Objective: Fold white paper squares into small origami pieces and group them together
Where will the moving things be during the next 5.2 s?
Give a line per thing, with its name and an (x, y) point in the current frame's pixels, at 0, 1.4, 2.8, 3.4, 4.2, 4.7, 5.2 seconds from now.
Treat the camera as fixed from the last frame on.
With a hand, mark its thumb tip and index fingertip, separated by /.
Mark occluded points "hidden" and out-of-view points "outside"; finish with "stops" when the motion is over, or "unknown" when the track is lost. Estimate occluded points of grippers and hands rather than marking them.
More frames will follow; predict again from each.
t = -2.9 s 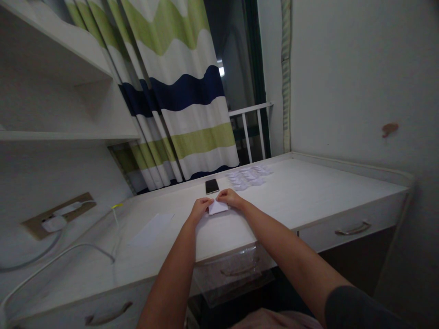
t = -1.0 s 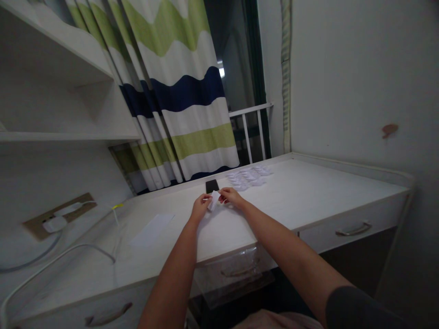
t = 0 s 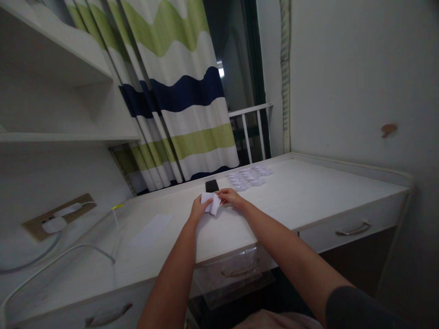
left hand: (213, 199)/(210, 196) (207, 197)/(207, 195) (207, 197)/(206, 198) (205, 195)/(205, 198) (211, 195)/(209, 196) (211, 195)/(209, 195) (216, 202)/(213, 195)
right hand: (218, 198)/(216, 196) (217, 200)/(218, 199) (214, 201)/(208, 199) (209, 206)/(206, 201) (212, 203)/(214, 199) (211, 204)/(215, 199) (214, 200)/(218, 196)

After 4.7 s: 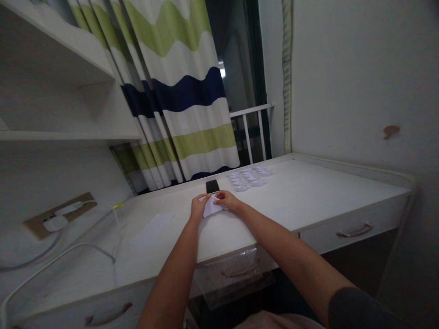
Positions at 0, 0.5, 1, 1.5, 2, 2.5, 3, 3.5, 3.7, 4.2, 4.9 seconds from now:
white folded paper: (211, 207) (212, 200) (214, 201) (216, 201) (215, 201) (212, 199) (211, 198) (211, 197) (211, 197) (217, 203) (219, 204)
left hand: (211, 195)/(210, 195) (217, 202)/(213, 195) (217, 203)/(214, 196) (218, 205)/(216, 196) (216, 203)/(214, 195) (214, 201)/(211, 195) (212, 200)/(209, 194) (210, 199)/(206, 194) (211, 199)/(207, 194) (214, 197)/(214, 195) (210, 191)/(218, 194)
right hand: (212, 204)/(216, 199) (215, 200)/(218, 196) (217, 195)/(217, 195) stops

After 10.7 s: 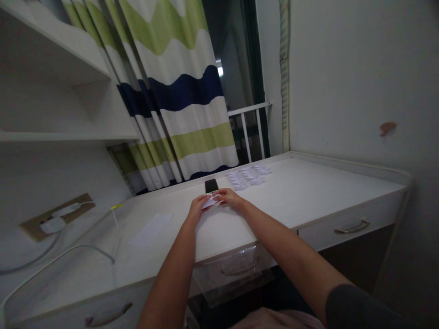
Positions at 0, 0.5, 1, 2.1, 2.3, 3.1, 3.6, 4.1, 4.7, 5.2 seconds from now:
right hand: (214, 200)/(212, 197) (215, 194)/(216, 197) (216, 191)/(218, 195) (216, 195)/(219, 195) (216, 195)/(219, 194) (216, 196)/(218, 190) (215, 197)/(216, 192) (215, 195)/(216, 192) (215, 192)/(215, 192) (215, 191)/(214, 190)

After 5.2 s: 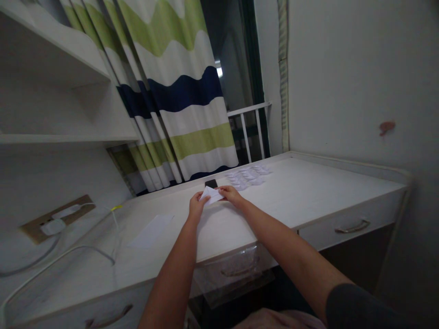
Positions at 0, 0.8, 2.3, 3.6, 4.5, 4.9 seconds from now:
left hand: (210, 197)/(207, 193) (208, 193)/(210, 194) (212, 198)/(210, 193) (211, 198)/(211, 194) (213, 197)/(214, 197) (214, 198)/(216, 200)

